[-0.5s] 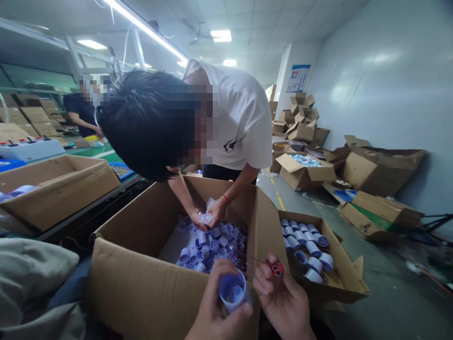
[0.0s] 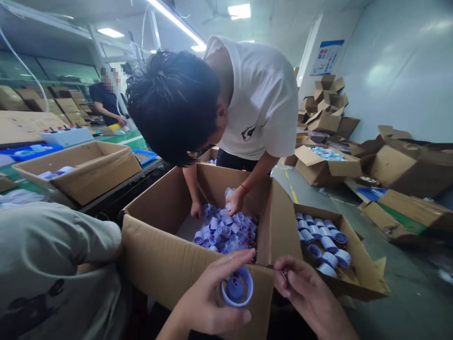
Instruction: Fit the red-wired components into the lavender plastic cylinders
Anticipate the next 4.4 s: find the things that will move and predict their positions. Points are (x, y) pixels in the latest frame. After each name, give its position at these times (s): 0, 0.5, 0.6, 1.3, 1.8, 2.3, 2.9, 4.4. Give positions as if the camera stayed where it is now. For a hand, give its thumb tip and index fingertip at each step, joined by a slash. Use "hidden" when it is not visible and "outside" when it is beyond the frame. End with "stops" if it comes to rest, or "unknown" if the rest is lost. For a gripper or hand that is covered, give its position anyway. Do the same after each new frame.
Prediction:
lavender plastic cylinder: (236, 286) (240, 279) (239, 278) (241, 276) (248, 277) (245, 280) (248, 277) (265, 264)
red-wired component: (285, 276) (292, 301) (294, 307) (271, 286) (261, 276) (262, 278) (263, 266) hidden
left hand: (247, 323)/(250, 258) (244, 302)/(241, 260) (244, 302)/(241, 263) (247, 292)/(250, 261) (255, 290)/(260, 265) (255, 288)/(262, 265) (265, 292)/(265, 258) (267, 269)/(264, 254)

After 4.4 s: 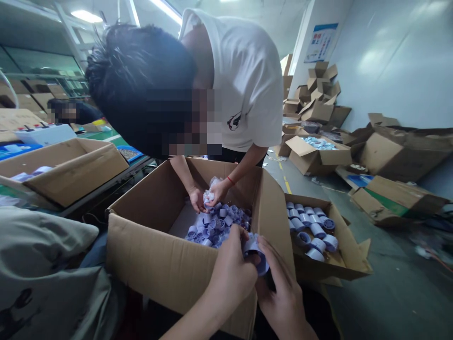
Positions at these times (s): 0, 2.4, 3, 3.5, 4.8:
lavender plastic cylinder: (256, 254) (309, 232) stops
lavender plastic cylinder: hidden hidden (209, 253) (200, 278) (217, 266)
red-wired component: hidden hidden (241, 252) (276, 263) hidden
left hand: (252, 260)/(248, 246) (232, 223)/(230, 229) (239, 226)/(229, 242) (233, 253)/(219, 269) (217, 286)/(222, 252)

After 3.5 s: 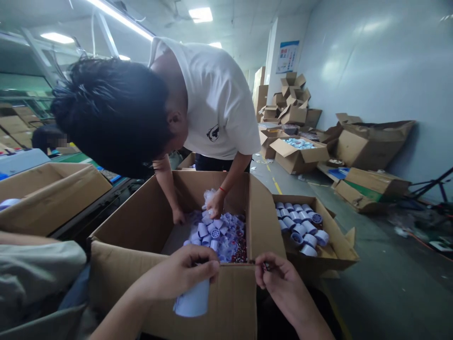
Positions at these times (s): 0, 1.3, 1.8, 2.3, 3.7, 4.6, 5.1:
lavender plastic cylinder: (193, 297) (211, 280) (210, 287) (215, 273) (235, 275) (240, 280) (242, 286)
red-wired component: (267, 267) hidden hidden (253, 317) (241, 281) hidden hidden
left hand: (223, 264)/(212, 284) (212, 302)/(213, 265) (194, 304)/(207, 269) (200, 255)/(210, 249) (226, 265)/(231, 253) (245, 285)/(235, 248) (239, 290)/(248, 269)

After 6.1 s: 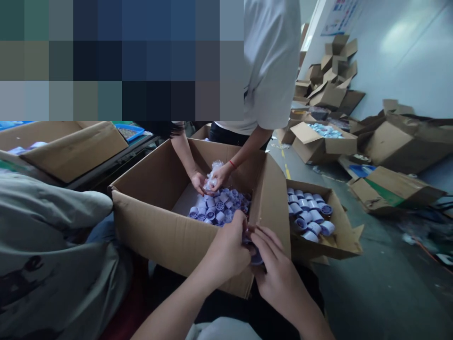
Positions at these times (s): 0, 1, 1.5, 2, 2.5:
lavender plastic cylinder: (253, 247) hidden hidden (250, 235) (258, 236)
left hand: (245, 248)/(244, 232) (255, 236)/(254, 226) unknown

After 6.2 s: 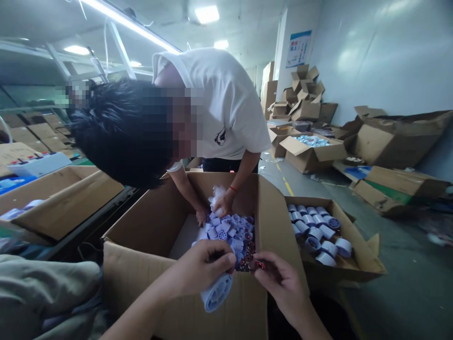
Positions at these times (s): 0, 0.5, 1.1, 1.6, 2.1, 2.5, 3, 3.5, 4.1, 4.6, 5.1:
lavender plastic cylinder: (216, 291) outside (216, 326) (226, 287) (228, 287) (228, 291) (228, 288) (234, 292) (242, 294) (240, 279) (239, 283)
red-wired component: (260, 265) (294, 275) (286, 296) (270, 333) outside outside (244, 336) (246, 297) (244, 296) hidden hidden
left hand: (239, 257)/(231, 273) (237, 306)/(244, 309) (207, 309)/(221, 309) (213, 271)/(222, 263) (214, 268)/(227, 270) (216, 268)/(229, 266) (213, 266)/(226, 261) (226, 274)/(233, 263) (232, 276)/(238, 263) (243, 284)/(233, 253) (241, 283)/(236, 254)
right hand: (253, 272)/(250, 260) (281, 278)/(287, 271) (282, 300)/(282, 292) (256, 335)/(261, 329) outside (244, 339)/outside (236, 337)/(235, 336) (246, 304)/(239, 286) (250, 298)/(245, 302) (253, 302)/(242, 284) (249, 306)/(236, 280)

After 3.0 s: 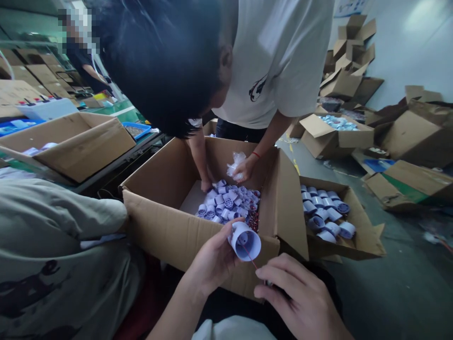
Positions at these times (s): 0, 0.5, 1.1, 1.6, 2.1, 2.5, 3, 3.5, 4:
lavender plastic cylinder: (245, 242) (253, 246) (261, 249) (257, 237) (258, 240) (264, 246) (267, 242) (264, 235) (267, 240)
red-wired component: (268, 281) (268, 251) (263, 251) hidden hidden hidden hidden hidden hidden
left hand: (232, 223)/(243, 220) (247, 230)/(250, 223) (253, 233)/(256, 223) (261, 241)/(250, 215) (261, 240)/(253, 216) (265, 248)/(255, 214) (264, 249)/(260, 229) (265, 236)/(259, 220) (262, 242)/(259, 229)
right hand: (261, 281)/(257, 280) (268, 257)/(261, 242) (270, 253)/(262, 255) (269, 257)/(258, 241) (269, 259)/(257, 237) (264, 253)/(260, 228) (266, 254)/(268, 233) (263, 242)/(265, 223) (269, 248)/(265, 230)

